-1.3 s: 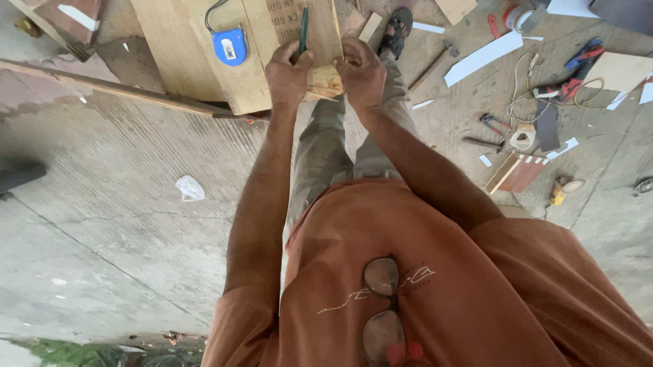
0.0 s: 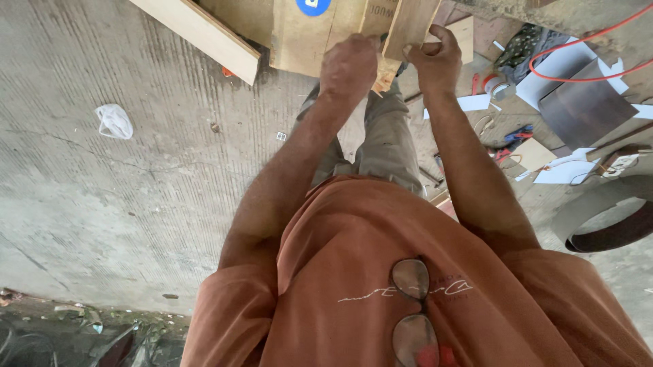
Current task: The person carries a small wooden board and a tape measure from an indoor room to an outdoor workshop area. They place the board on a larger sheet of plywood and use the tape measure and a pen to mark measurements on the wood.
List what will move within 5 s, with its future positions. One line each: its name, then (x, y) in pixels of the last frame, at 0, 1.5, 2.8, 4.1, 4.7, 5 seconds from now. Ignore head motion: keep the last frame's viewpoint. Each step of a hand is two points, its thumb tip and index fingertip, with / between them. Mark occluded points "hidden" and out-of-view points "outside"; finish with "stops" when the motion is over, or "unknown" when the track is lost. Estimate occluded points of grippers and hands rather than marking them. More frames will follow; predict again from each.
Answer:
small wooden board: (411, 26) (401, 18) (439, 82) outside outside outside
dark green pen: (382, 39) (318, 132) (298, 117) outside outside outside
left hand: (376, 41)/(371, 44) (318, 133)/(318, 125) (308, 113)/(309, 108) (386, 6)/outside outside outside
right hand: (406, 45)/(428, 24) outside (411, 104)/(462, 78) outside outside outside

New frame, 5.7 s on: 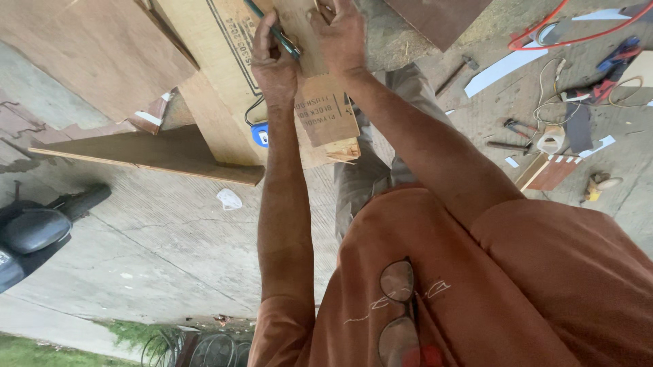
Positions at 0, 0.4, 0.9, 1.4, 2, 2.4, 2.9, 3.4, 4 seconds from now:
small wooden board: (302, 31) (301, 27) (301, 27) (309, 33) (311, 28) (314, 22) (307, 23) outside outside
dark green pen: (276, 31) (271, 29) (269, 26) (263, 36) (278, 22) (287, 9) (278, 21) (283, 109) (305, 128)
left hand: (289, 27)/outside (290, 28)/outside (291, 20)/outside (262, 15)/outside outside outside outside (288, 104)/(282, 93) (314, 126)/(309, 116)
right hand: (308, 6)/outside (307, 9)/outside (304, 8)/(313, 0) outside outside outside outside (306, 4)/outside (479, 25)/outside

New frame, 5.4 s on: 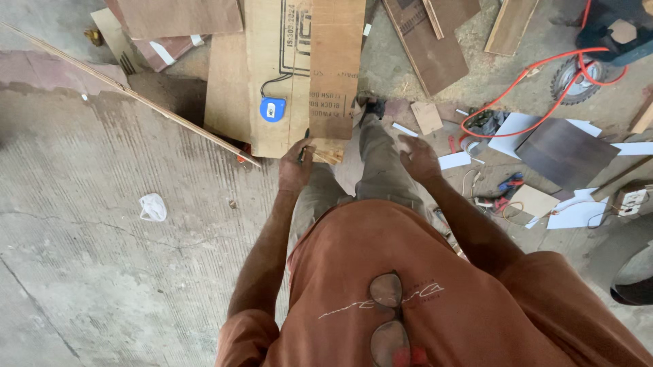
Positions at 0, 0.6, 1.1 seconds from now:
dark green pen: (304, 146) (261, 109) (263, 103)
left hand: (314, 143)/(312, 131) (275, 107)/(263, 95) (288, 114)/(275, 84)
right hand: (399, 150)/(399, 130) (396, 135)/(395, 118) (360, 152)/(354, 134)

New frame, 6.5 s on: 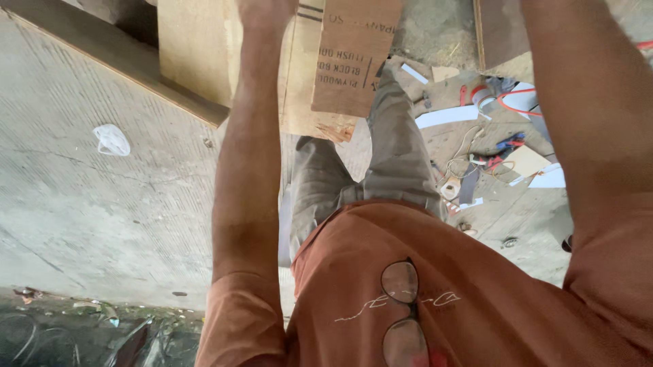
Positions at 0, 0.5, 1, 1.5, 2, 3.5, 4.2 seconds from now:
dark green pen: hidden (262, 127) (251, 130) (255, 118) (272, 39) (304, 33) (306, 28)
blue tape measure: hidden (281, 142) (276, 142) (277, 136) (301, 77) (325, 52) (325, 51)
long printed plywood strip: (354, 53) (359, 31) outside (358, 24) (360, 23) (370, 10) (387, 7)

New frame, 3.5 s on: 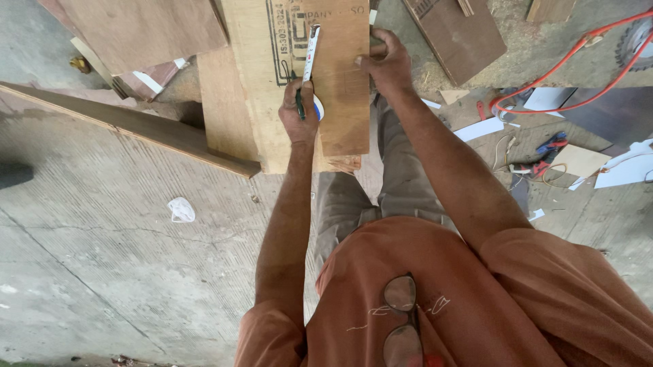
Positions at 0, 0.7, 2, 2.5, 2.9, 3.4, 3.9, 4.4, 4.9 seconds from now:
small wooden board: (551, 9) (551, 9) outside outside outside (310, 0) outside outside outside
dark green pen: (299, 100) (299, 97) (298, 98) (283, 123) (285, 124) (285, 125) (284, 123) (325, 75) (343, 61)
blue tape measure: (316, 109) (316, 108) (317, 107) (310, 129) (309, 132) (309, 132) (309, 131) (360, 79) (376, 54)
long printed plywood strip: (342, 73) (344, 71) (340, 53) stops
left hand: (309, 73)/(308, 73) (309, 71)/(307, 70) (308, 70)/(304, 67) (295, 101)/(295, 96) (298, 104)/(299, 104) (298, 106)/(298, 106) (296, 104)/(295, 102) (342, 52)/(345, 54) (357, 30)/(359, 30)
right hand: (356, 60)/(374, 29) (352, 56)/(368, 23) outside outside outside outside outside (414, 1)/outside (351, 27)/(352, 27)

